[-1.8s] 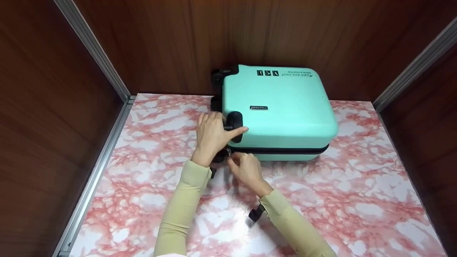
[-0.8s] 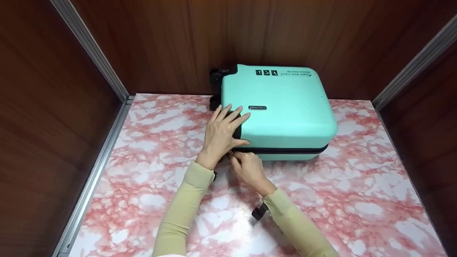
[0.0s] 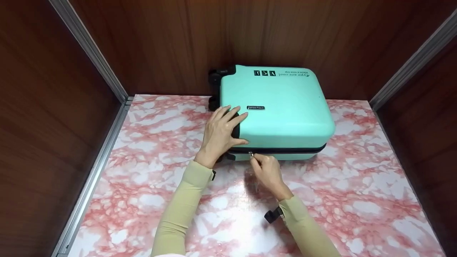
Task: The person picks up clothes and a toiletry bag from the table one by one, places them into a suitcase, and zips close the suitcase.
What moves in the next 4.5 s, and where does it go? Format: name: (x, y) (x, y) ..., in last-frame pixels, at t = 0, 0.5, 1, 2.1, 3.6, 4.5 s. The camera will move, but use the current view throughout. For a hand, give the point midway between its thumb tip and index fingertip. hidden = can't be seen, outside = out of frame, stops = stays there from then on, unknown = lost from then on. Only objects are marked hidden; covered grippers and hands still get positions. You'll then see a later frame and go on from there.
right hand: (259, 160) (267, 160) (278, 160) (293, 160) (328, 160) (336, 152)

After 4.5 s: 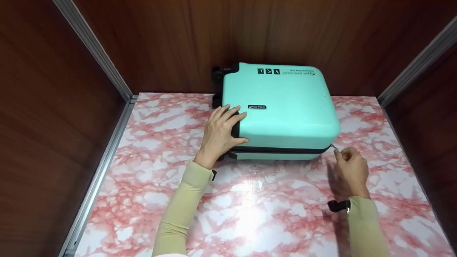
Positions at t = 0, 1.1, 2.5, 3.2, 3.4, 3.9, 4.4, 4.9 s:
mint green hard-shell suitcase: (277, 109) (276, 109) (267, 122) stops
left hand: (251, 125) (254, 122) (230, 117) (249, 131) (258, 136) (263, 138) (258, 137) (247, 126)
right hand: (342, 151) (336, 105) (322, 138) (326, 107) (324, 96) (323, 92) (322, 95) (325, 105)

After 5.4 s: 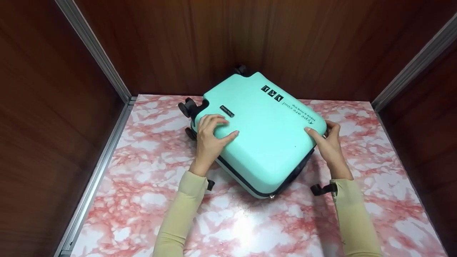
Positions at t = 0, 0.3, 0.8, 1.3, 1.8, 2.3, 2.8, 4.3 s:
mint green hard-shell suitcase: (260, 131) (260, 132) (260, 131) (260, 131) (263, 132) (266, 131) (273, 125) (277, 119)
left hand: (237, 124) (225, 127) (228, 138) (226, 132) (225, 126) (226, 120) (233, 105) (237, 92)
right hand: (320, 121) (319, 118) (317, 116) (317, 120) (322, 130) (321, 136) (324, 138) (322, 143)

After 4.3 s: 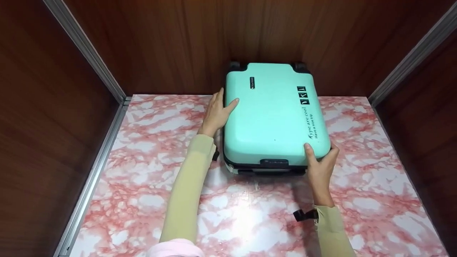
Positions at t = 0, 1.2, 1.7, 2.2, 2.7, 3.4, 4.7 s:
left hand: (233, 91) (228, 128) (231, 165) (236, 169) (229, 168) (228, 164) (234, 172)

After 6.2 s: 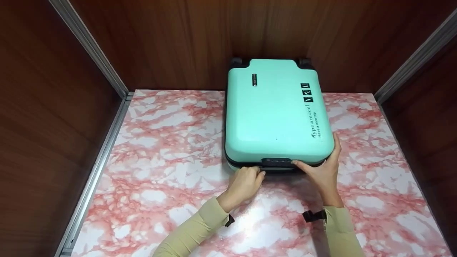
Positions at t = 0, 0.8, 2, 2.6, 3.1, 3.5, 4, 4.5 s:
left hand: (264, 174) (270, 176) (256, 142) (263, 140) stops
right hand: (318, 145) (318, 146) (321, 155) (289, 171) (266, 172) (261, 170) (260, 170) (263, 168)

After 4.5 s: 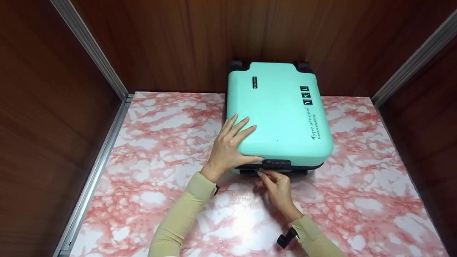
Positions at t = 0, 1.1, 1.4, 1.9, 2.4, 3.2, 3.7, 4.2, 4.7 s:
right hand: (263, 169) (259, 171) (261, 171) (265, 175) (282, 175) (311, 176) (321, 177) (330, 175) (337, 165)

